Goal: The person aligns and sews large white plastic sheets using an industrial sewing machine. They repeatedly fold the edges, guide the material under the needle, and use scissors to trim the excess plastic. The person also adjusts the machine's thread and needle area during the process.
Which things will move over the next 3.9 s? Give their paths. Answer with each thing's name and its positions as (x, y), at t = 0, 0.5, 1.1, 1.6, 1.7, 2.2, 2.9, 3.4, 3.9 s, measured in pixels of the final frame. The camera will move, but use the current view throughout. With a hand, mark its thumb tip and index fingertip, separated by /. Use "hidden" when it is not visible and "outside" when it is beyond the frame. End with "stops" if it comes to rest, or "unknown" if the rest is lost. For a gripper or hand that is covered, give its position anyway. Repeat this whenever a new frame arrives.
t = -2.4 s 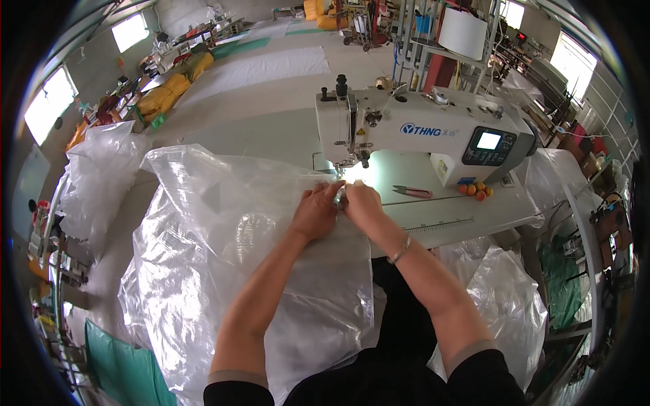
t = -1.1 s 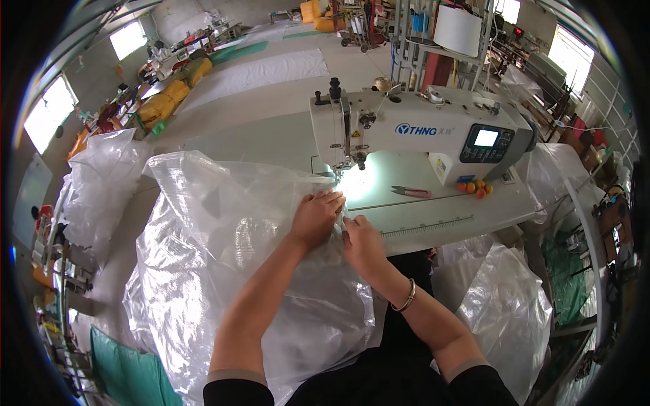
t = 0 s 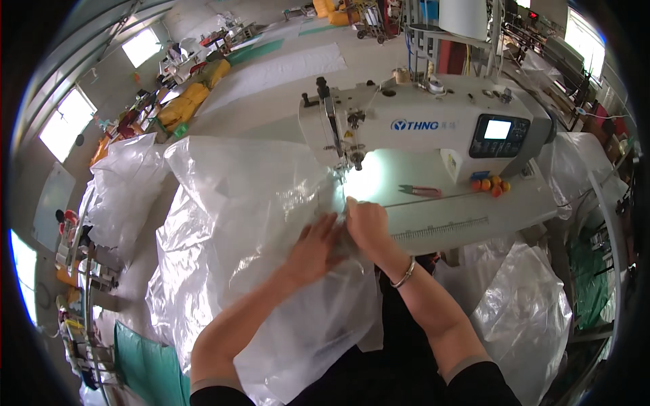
large translucent white plastic sheet: (259, 249) (249, 274) (240, 291) (247, 298) (250, 300) (241, 291) (239, 282) (243, 270) (229, 276)
left hand: (339, 245)/(339, 223) (274, 369)/(266, 372) (270, 376)/(264, 373) (313, 342)/(314, 334) (320, 348)/(323, 342) (334, 349)/(330, 347) (355, 355)/(348, 356) (358, 363)/(351, 361) (362, 359)/(356, 352)
right hand: (352, 208)/(350, 198) (345, 296)/(348, 278) (332, 379)/(326, 377) (338, 372)/(339, 370) (333, 374)/(337, 370) (327, 380)/(326, 369) (351, 289)/(354, 292) (345, 186)/(355, 188) (358, 180)/(362, 176)

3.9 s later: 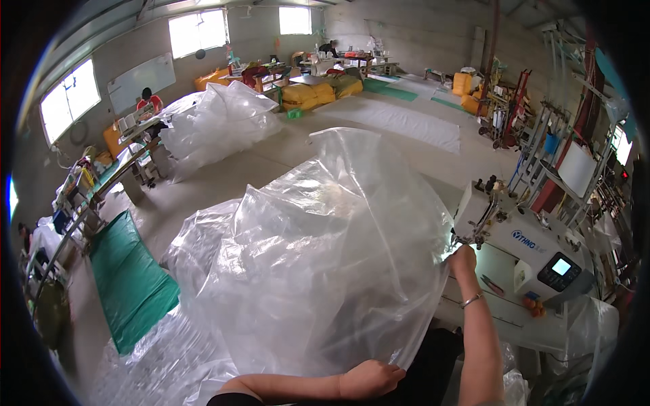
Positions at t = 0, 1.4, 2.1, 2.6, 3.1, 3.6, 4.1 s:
large translucent white plastic sheet: (315, 264) (356, 254) (355, 255) (355, 246) (354, 247) (346, 253) (346, 267)
left hand: (393, 387)/(393, 378) (408, 336)/(410, 333) (426, 307)/(433, 301) (429, 286)/(438, 280) (429, 263)/(437, 258) (351, 304)/(371, 297) (333, 382)/(346, 365)
right hand: (451, 257)/(455, 256) (440, 274)/(442, 276) (430, 300)/(432, 301) (427, 296)/(431, 293) (437, 281)/(440, 274) (370, 333)/(370, 327) (380, 354)/(370, 361)

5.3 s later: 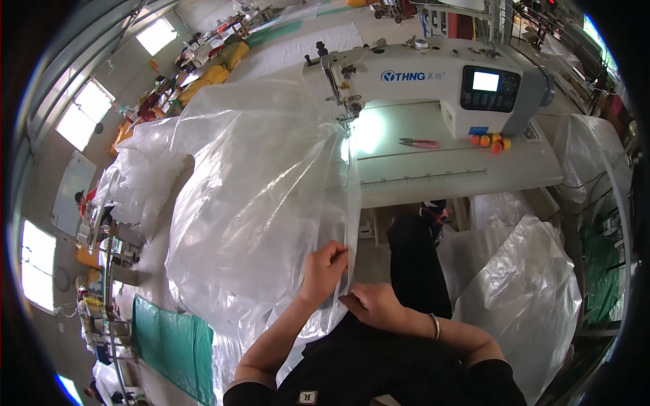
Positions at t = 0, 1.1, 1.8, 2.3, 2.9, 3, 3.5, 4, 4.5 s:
large translucent white plastic sheet: (259, 213) (258, 195) (255, 182) (256, 191) (256, 189) (254, 187) (246, 181) (245, 183) (251, 187)
left hand: (346, 253)/(346, 250) (354, 270)/(355, 265) (342, 221)/(344, 217) (362, 213)/(366, 204) (351, 190)/(357, 175) (350, 183)/(355, 171) (341, 154)/(346, 147) (334, 152)/(337, 143) (227, 132)/(238, 112)
right hand: (343, 301)/(353, 299) (356, 174)/(362, 166) (356, 173)/(359, 165) (358, 174)/(362, 175) (358, 202)/(360, 189) (357, 193)/(358, 179) (359, 165)/(358, 156) (356, 159)/(356, 156) (356, 160)/(355, 158)

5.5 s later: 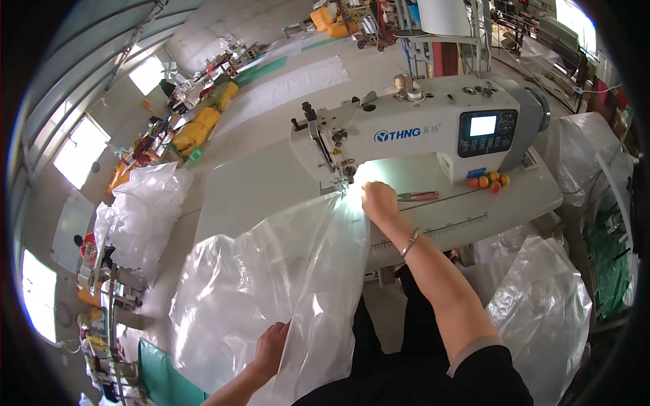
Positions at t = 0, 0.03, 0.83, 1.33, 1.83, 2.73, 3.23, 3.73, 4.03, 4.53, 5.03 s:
large translucent white plastic sheet: (279, 299) (280, 300) (248, 293) (254, 300) (258, 291) (213, 263) (222, 273) (246, 273) (243, 278) stops
left hand: (279, 334)/(287, 316) (282, 335)/(291, 320) (190, 306)/(188, 299) (308, 328)/(301, 318) (222, 293)/(216, 285) (241, 267)/(237, 248) (317, 316)/(319, 309) (314, 354)/(317, 346) (332, 363)/(336, 343) (366, 362)/(367, 346) (346, 241)/(341, 221)
right hand: (363, 192)/(365, 191) (365, 191)/(367, 190) (329, 316)/(325, 312) (347, 328)/(340, 327) (350, 336)/(346, 327) (334, 330)/(346, 327) (298, 222)/(301, 199) (347, 360)/(347, 353) (339, 303)/(350, 280) (362, 302)/(351, 309) (372, 302)/(366, 312)

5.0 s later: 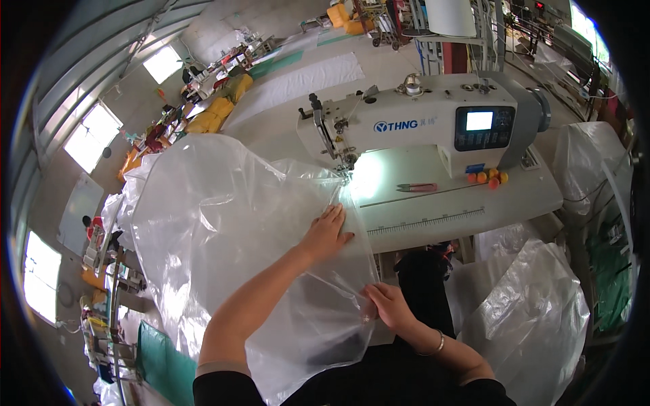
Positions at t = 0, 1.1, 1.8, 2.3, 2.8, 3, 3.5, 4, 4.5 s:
large translucent white plastic sheet: (249, 259) (243, 244) (242, 246) (242, 248) (241, 249) (241, 251) (239, 249) (253, 258) (247, 269)
left hand: (344, 228)/(341, 210) (340, 194)/(339, 191) (344, 206)/(348, 191) (341, 204)/(350, 192) (340, 206)/(347, 192) (344, 206)/(351, 193) (342, 206)/(347, 195) (320, 339)/(322, 314) (330, 341)/(329, 326)
right hand: (366, 289)/(359, 299) (352, 193)/(354, 189) (359, 191)/(364, 192) (354, 194)/(361, 189) (357, 208)/(356, 203) (356, 212)/(355, 207) (350, 214)/(349, 207) (372, 259)/(374, 241) (348, 287)/(351, 281)

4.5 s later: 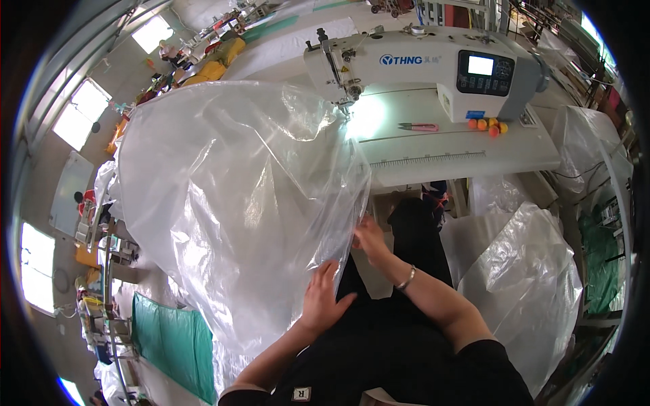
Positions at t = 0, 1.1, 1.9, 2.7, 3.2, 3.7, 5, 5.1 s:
large translucent white plastic sheet: (244, 208) (239, 225) (243, 202) (237, 190) (244, 198) (236, 186) stops
left hand: (330, 285)/(329, 268) (337, 279)/(334, 285) (358, 292)/(350, 295) (347, 221)/(340, 228) (359, 211)/(362, 207) (349, 176)/(355, 165) (281, 249)/(283, 224) (277, 245)/(278, 221)
right hand: (348, 229)/(350, 225) (354, 269)/(353, 264) (359, 146)/(364, 145) (358, 146)/(359, 146) (368, 188)/(369, 179) (358, 197)/(359, 191) (328, 216)/(333, 205) (326, 226)/(326, 221)

